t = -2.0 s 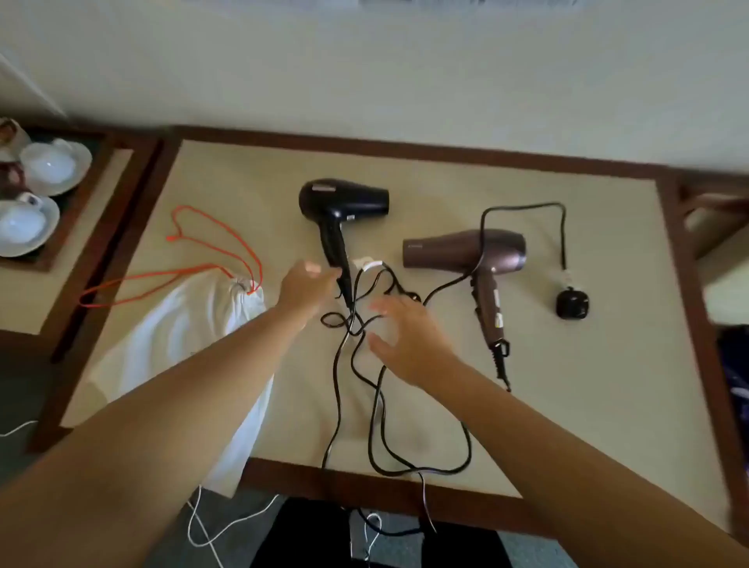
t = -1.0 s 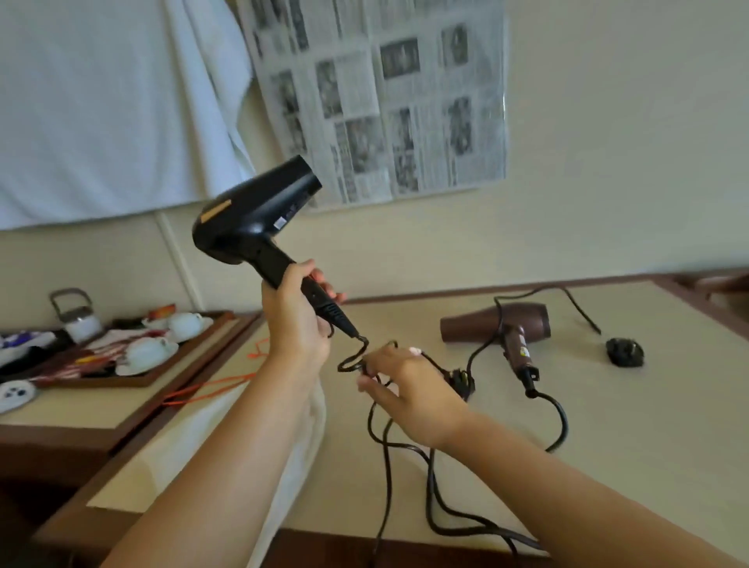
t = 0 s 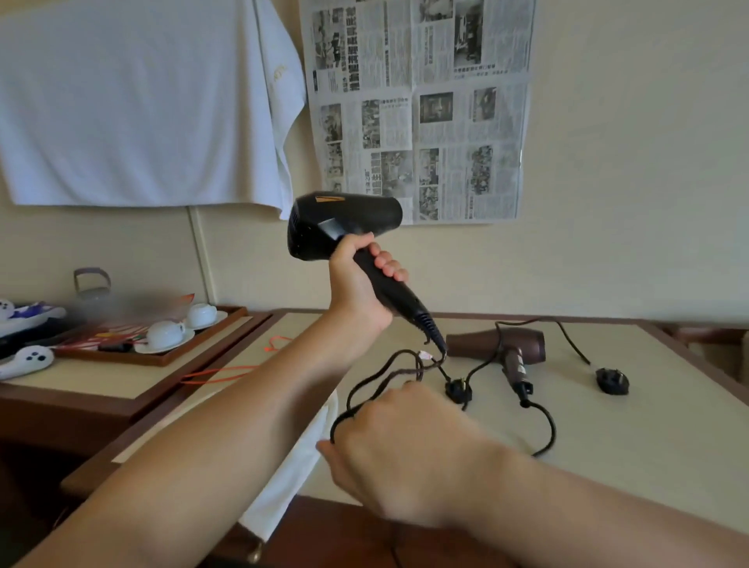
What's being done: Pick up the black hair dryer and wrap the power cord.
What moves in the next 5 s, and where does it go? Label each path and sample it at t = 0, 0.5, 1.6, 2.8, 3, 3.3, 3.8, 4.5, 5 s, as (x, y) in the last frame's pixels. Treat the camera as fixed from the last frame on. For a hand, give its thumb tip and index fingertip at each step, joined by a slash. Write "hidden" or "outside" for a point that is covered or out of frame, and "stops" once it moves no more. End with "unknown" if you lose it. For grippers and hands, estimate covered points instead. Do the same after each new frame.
black hair dryer: (337, 228) (314, 250) (316, 291) (345, 305) (343, 297) (345, 305) (377, 306) (383, 311) (382, 301)
left hand: (377, 238)/(375, 255) (343, 260)/(341, 276) (347, 273)/(351, 291) (369, 298)/(370, 318) (376, 297)/(376, 318) (373, 310)/(372, 328) (402, 307)/(401, 328) (408, 325)/(399, 341) (417, 313)/(412, 332)
right hand: (346, 444)/(378, 466) (489, 270)/(539, 295) (407, 397)/(408, 409) (428, 369)/(435, 385) (398, 401)/(412, 430) (416, 384)/(444, 393) (405, 432)/(395, 449) (436, 394)/(471, 402) (391, 442)/(395, 474)

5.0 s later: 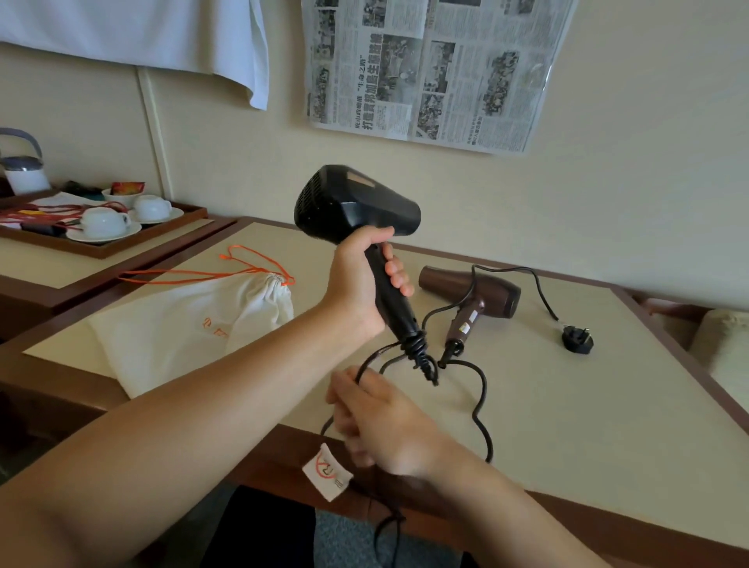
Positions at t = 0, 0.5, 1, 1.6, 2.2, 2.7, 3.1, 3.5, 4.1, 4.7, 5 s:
black hair dryer: (355, 215) (355, 229) (335, 229) (347, 221) (371, 224) (325, 238) (343, 232) (334, 227) (346, 234) (362, 238) (348, 241)
left hand: (394, 235)/(384, 256) (386, 245)/(371, 261) (369, 249)/(359, 266) (386, 254)/(375, 271) (410, 258)/(393, 274) (382, 261)/(369, 273) (380, 267)/(364, 276) (380, 251)/(367, 257) (390, 264)/(377, 273) (404, 277)/(390, 283) (387, 277)/(372, 286)
right hand: (340, 373)/(339, 407) (400, 341)/(410, 349) (383, 329)/(411, 362) (388, 349)/(410, 387) (348, 373)/(358, 416) (390, 419)/(398, 418) (515, 310)/(518, 311) (359, 499)/(375, 497) (401, 370)/(396, 378) (289, 431)/(293, 430) (383, 351)/(374, 361)

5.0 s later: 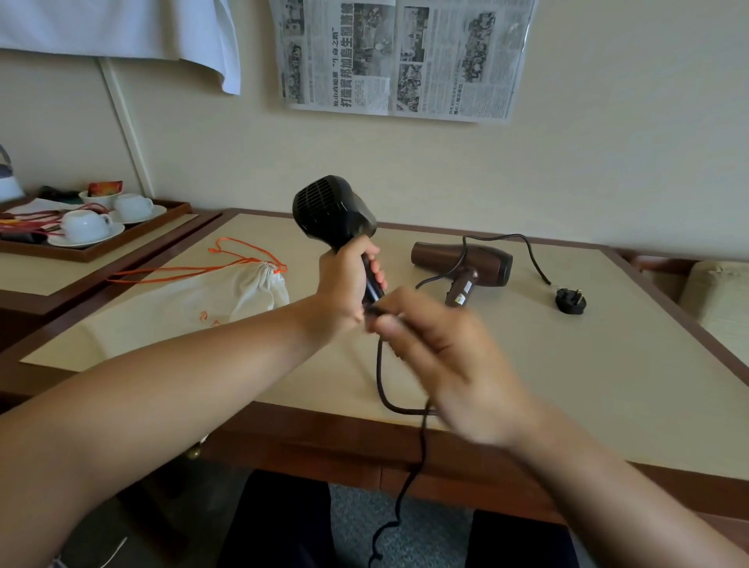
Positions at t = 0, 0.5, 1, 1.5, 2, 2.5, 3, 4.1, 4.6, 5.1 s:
black hair dryer: (336, 220) (339, 218) (348, 179) (371, 184) (385, 211) (385, 195) (408, 185) (404, 196) (385, 206) (403, 205)
left hand: (379, 253)/(365, 264) (375, 239)/(363, 249) (378, 226)/(366, 226) (408, 234)/(393, 238) (424, 247)/(409, 256) (425, 246)/(411, 254) (452, 224)/(443, 241) (441, 210)/(434, 249) (420, 218)/(405, 262) (441, 212)/(432, 263)
right hand: (381, 322)/(372, 333) (443, 315)/(448, 331) (439, 274)/(447, 293) (377, 321)/(377, 357) (369, 363)/(365, 370) (427, 310)/(446, 340) (379, 317)/(384, 352) (378, 336)/(371, 351) (448, 282)/(460, 303) (379, 325)/(370, 337)

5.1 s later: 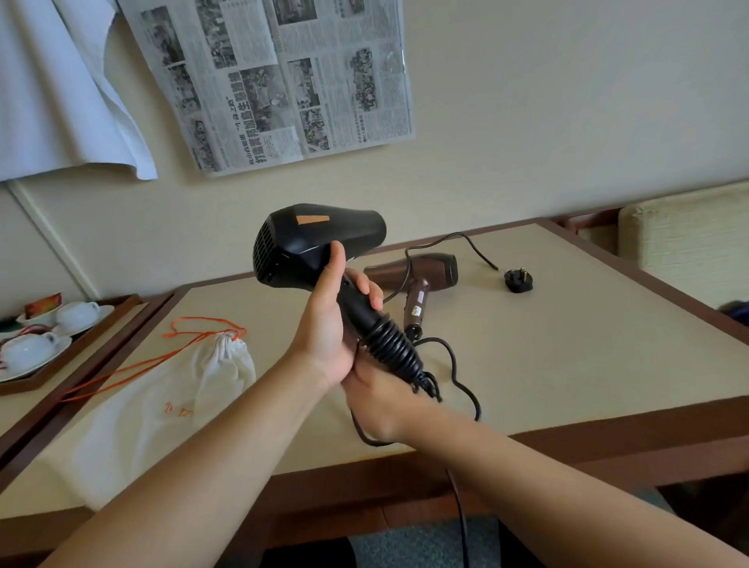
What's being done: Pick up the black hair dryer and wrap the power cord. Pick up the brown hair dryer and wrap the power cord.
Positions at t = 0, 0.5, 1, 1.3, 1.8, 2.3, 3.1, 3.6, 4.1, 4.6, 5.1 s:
black hair dryer: (314, 252) (300, 253) (302, 249) (307, 233) (295, 263) (314, 242) (311, 277) (297, 257) (269, 202) (307, 257) (310, 287)
left hand: (350, 248)/(359, 296) (338, 258)/(341, 304) (331, 236)/(358, 289) (347, 240)/(365, 291) (322, 253)/(348, 295) (363, 236)/(405, 264) (403, 302)/(394, 284) unknown
right hand: (332, 367)/(330, 380) (370, 322)/(388, 333) (368, 361)/(369, 365) (327, 361)/(340, 389) (371, 305)/(373, 296) (363, 298)/(383, 308) (404, 298)/(407, 306) (390, 291)/(398, 273) (362, 253)/(357, 271) (332, 292)/(349, 282) (329, 325)/(335, 297)

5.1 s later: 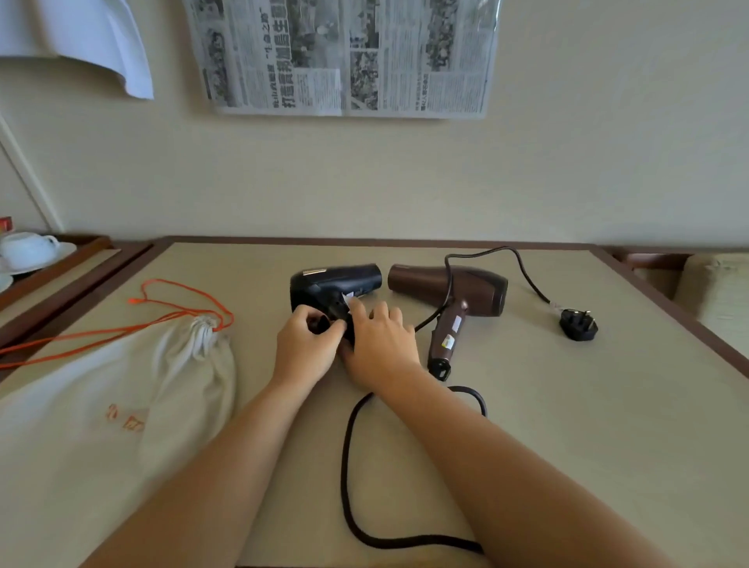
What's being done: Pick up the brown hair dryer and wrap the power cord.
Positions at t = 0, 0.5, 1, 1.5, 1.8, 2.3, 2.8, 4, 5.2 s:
black hair dryer: (329, 290) (335, 289) (348, 291) stops
brown hair dryer: (459, 293) (472, 290) (544, 195) (572, 170) (436, 204) (376, 258) (303, 274) (232, 296) (252, 306)
left hand: (340, 322)/(329, 323) (344, 325)/(321, 313) (418, 367)/(418, 336) (496, 355)/(484, 377) (400, 303)/(412, 300) (406, 288)/(414, 284) (363, 272)/(361, 293) (294, 260)/(294, 285) (309, 253)/(314, 280)
right hand: (341, 337)/(353, 301) (450, 332)/(464, 308) (520, 266)/(558, 231) (530, 253)/(571, 220) (459, 291)/(472, 248) (401, 330)/(408, 292) (380, 333)/(384, 309) (415, 328)/(426, 323) (415, 324)/(453, 259)

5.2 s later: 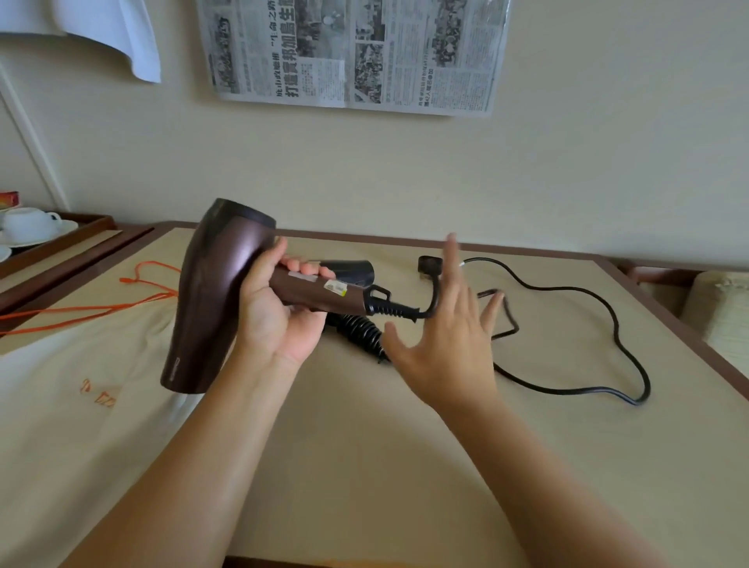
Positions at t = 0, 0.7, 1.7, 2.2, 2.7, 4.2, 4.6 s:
brown hair dryer: (225, 286) (201, 287) (212, 275) (245, 267) (229, 255) (261, 259) (245, 271)
left hand: (290, 237)/(291, 264) (287, 244)/(287, 265) (279, 252)/(274, 273) (309, 254)/(298, 274) (314, 264)/(301, 282) (330, 277)/(318, 290) (324, 278)/(318, 284)
right hand: (394, 317)/(438, 253) (364, 354)/(373, 368) (308, 380)/(335, 404) (369, 321)/(389, 335) (352, 342)/(371, 346) (355, 360)/(396, 368) (338, 396)/(375, 402)

